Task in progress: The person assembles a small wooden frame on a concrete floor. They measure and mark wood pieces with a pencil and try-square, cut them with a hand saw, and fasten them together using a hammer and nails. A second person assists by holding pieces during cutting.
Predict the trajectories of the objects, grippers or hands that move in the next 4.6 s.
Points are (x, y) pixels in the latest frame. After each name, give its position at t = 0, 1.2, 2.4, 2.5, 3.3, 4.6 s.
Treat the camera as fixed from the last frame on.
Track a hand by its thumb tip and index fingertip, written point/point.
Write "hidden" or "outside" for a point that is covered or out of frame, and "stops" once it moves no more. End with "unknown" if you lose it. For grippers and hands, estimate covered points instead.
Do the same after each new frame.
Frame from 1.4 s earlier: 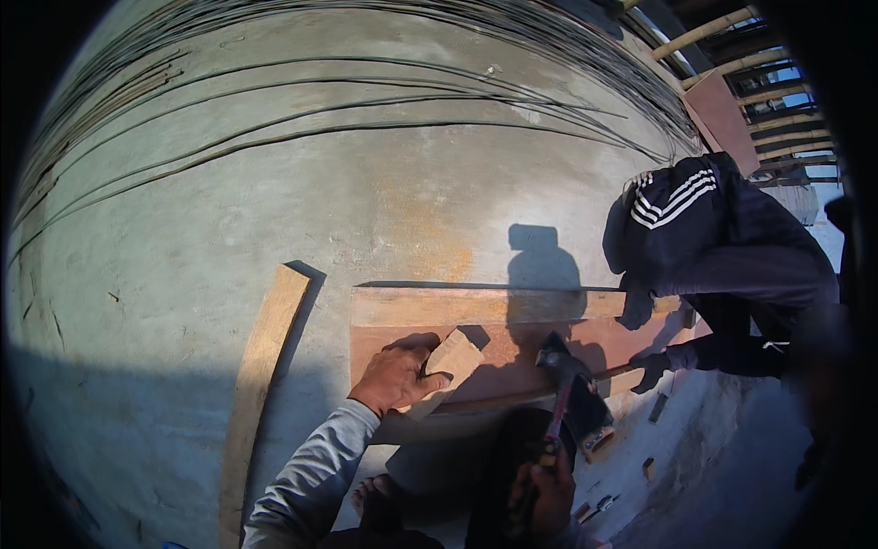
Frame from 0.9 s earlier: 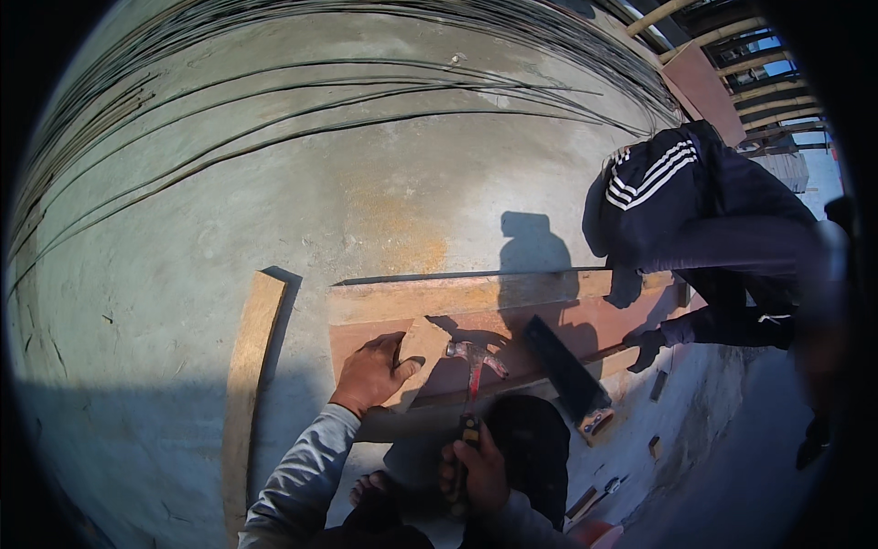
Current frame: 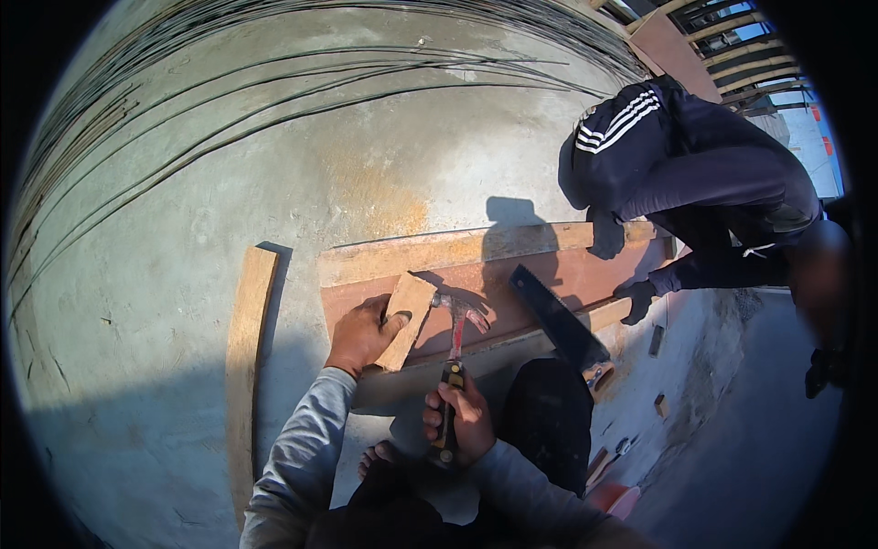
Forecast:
red claw hammer: (456, 350) (418, 412) (487, 393) (484, 394) (465, 375) (413, 360)
short wooden block: (403, 320) (379, 318) (375, 322) (375, 321) (375, 315) (359, 314)
left hand: (404, 316)/(392, 296) (380, 315)/(372, 299) (373, 322)/(348, 320) (372, 322)/(347, 321) (371, 316)/(348, 323) (349, 347)/(336, 352)
right hand: (458, 385)/(459, 374) (440, 451)/(444, 416) (460, 391)/(440, 397) (471, 393)/(450, 397) (450, 380)/(435, 385) (418, 382)/(410, 392)

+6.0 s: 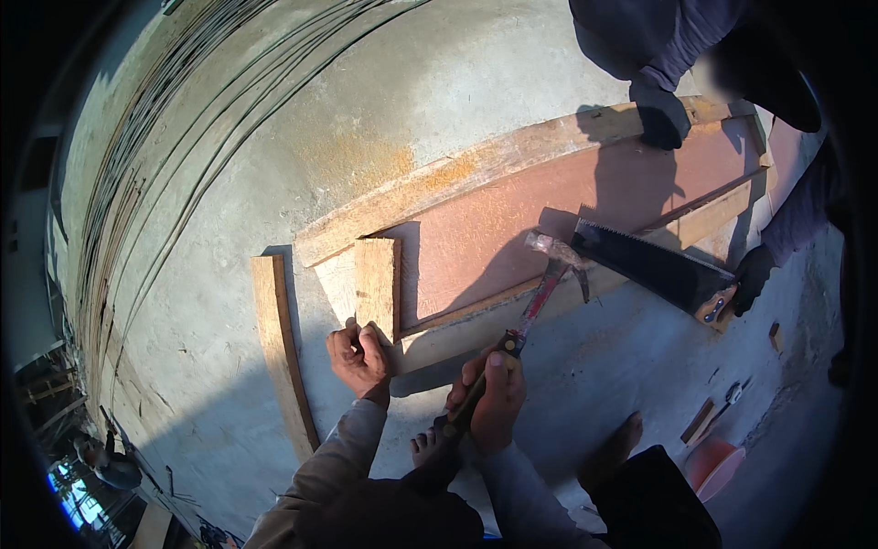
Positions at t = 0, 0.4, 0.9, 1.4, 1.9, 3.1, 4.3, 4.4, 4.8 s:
red claw hammer: (524, 325) (536, 306) (594, 322) (418, 322) (449, 306) (459, 302) (438, 341) (452, 355) (441, 348)
left hand: (364, 327)/(360, 334) (363, 327)/(359, 336) (366, 332)/(361, 342) (371, 330)/(364, 337) (378, 330)/(370, 339) (384, 332)/(376, 342) (368, 333)/(370, 336) (354, 337)/(358, 333) (336, 341)/(337, 332)
right hand: (489, 351)/(477, 357) (504, 329)/(488, 344) (542, 333)/(518, 340) (469, 331)/(457, 346) (440, 335)/(438, 356) (451, 356)/(461, 351) (444, 374)/(451, 347) (467, 378)/(477, 354) (476, 378)/(477, 354)

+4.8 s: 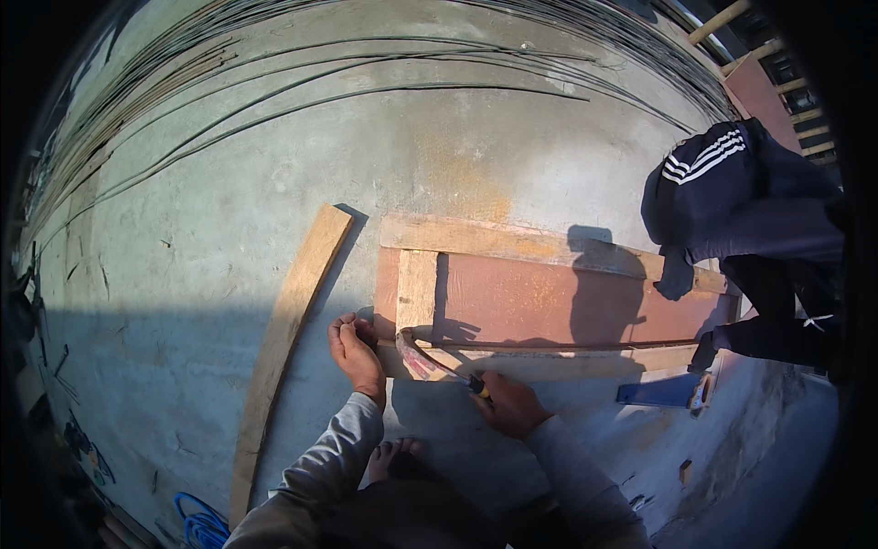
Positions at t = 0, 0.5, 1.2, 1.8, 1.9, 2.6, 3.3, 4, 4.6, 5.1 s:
red claw hammer: (450, 372) (515, 378) (512, 362) (480, 357) (507, 362) (458, 366) (458, 365) (479, 357) (458, 365) (478, 362)
left hand: (348, 323)/(352, 315) (386, 322)/(373, 320) (414, 320)/(381, 315) (421, 320)/(384, 316) (421, 322)/(385, 319) (419, 319)/(382, 314) (413, 319)/(386, 313) (411, 320)/(387, 315) (409, 320)/(386, 313) (396, 296)/(385, 294)
right hand: (472, 408)/(478, 388) (501, 393)/(484, 402) (505, 370)/(487, 385) (483, 370)/(470, 389) (503, 368)/(485, 383) (473, 377)/(456, 395) (463, 375)/(452, 395) (495, 363)/(473, 382) (465, 368)/(449, 387) (484, 370)/(466, 384)

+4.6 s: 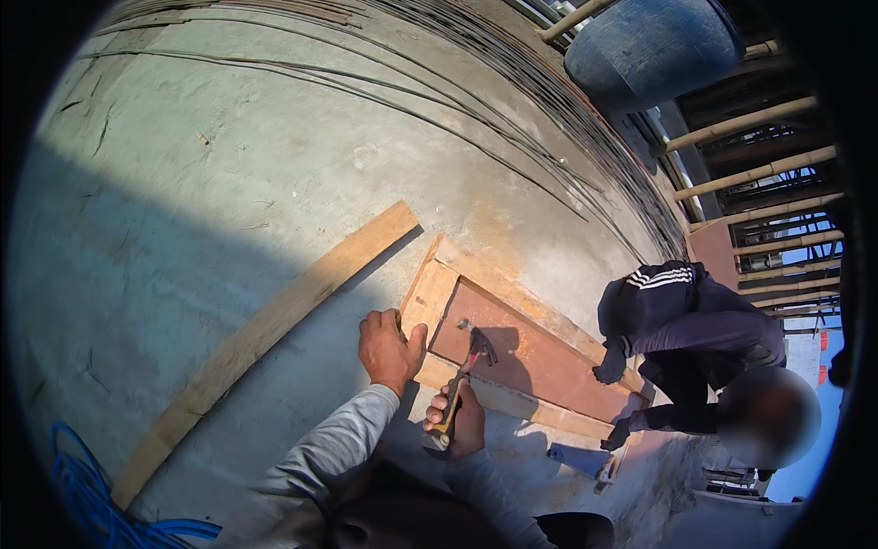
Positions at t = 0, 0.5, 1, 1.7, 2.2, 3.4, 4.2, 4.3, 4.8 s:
red claw hammer: (461, 376) (475, 379) (454, 382) (473, 338) (490, 361) (461, 382) (476, 491) (464, 493) (467, 517)
short wooden block: (429, 302) (427, 303) (428, 305) (426, 302) (426, 303) (425, 302) (363, 241) (361, 229) hidden
left hand: (420, 329)/(397, 317) (418, 304)/(398, 301) (431, 298)/(413, 284) (427, 301)/(410, 284) (425, 302)/(407, 283) (422, 307)/(400, 287) (378, 266)/(366, 255) (392, 263)/(380, 253) (412, 500)/(417, 496)
right hand: (467, 380)/(447, 394) (480, 386)/(458, 396) (460, 394)/(438, 411) (462, 375)/(475, 366) (480, 375)/(466, 386) (459, 418)/(469, 404) (475, 516)/(486, 501) (454, 516)/(466, 502) outside

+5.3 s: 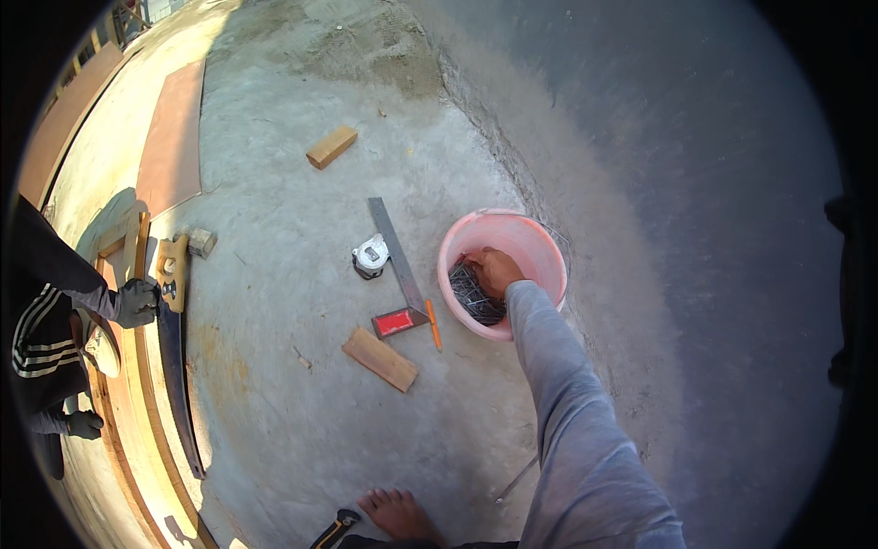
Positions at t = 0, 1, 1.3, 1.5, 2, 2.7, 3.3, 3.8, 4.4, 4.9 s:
red claw hammer: (327, 537) (327, 537) (327, 537) (327, 537) (327, 537) (327, 537) (327, 537) (325, 521) outside outside
long steel nails: hidden hidden hidden (460, 264) (499, 269) (442, 300) (206, 533) hidden outside outside
left hand: (391, 484)/(390, 473) (396, 486)/(394, 474) (401, 486)/(398, 474) (405, 487)/(401, 474) (412, 485)/(408, 472) (203, 529)/(185, 503) (197, 539)/(179, 523) unknown
right hand: (476, 265)/(466, 261) (469, 293)/(450, 284) (465, 296)/(453, 289) (465, 263)/(466, 260) (498, 250)/(501, 245) (464, 288)/(462, 273) (210, 499)/(200, 477) (349, 523)/(329, 512) outside outside

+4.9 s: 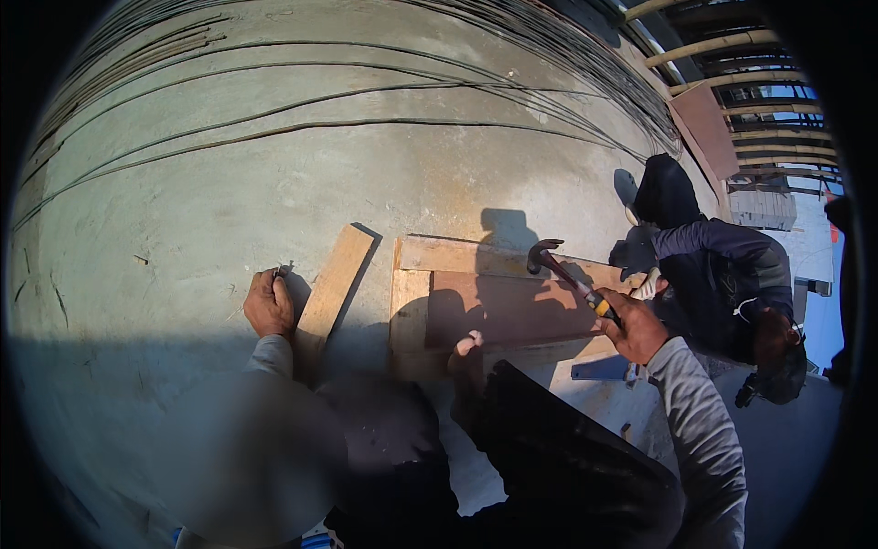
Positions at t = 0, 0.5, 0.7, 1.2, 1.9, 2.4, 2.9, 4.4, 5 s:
red claw hammer: (579, 287) (490, 280) (485, 284) (487, 274) (467, 202) (482, 163) (475, 200) (482, 187) (473, 195)
long steel nails: (280, 272) (256, 277) (359, 229) (398, 220) (409, 226) (409, 230) (410, 230) (413, 244) (413, 244)
left hand: (278, 283)/(280, 275) (263, 273)/(269, 274) (363, 235)/(364, 237) (408, 221)/(408, 227) (410, 227)/(409, 228) (411, 230)/(409, 231) (411, 229)/(410, 230) (400, 283)/(391, 286) (401, 287)/(389, 289)
right hand: (602, 323)/(600, 293) (507, 316)/(505, 288) (508, 319)/(499, 302) (514, 304)/(505, 287) (497, 216)/(483, 191) (507, 197)/(496, 179) (506, 209)/(492, 185) (509, 205)/(498, 184) (507, 193)/(495, 178)

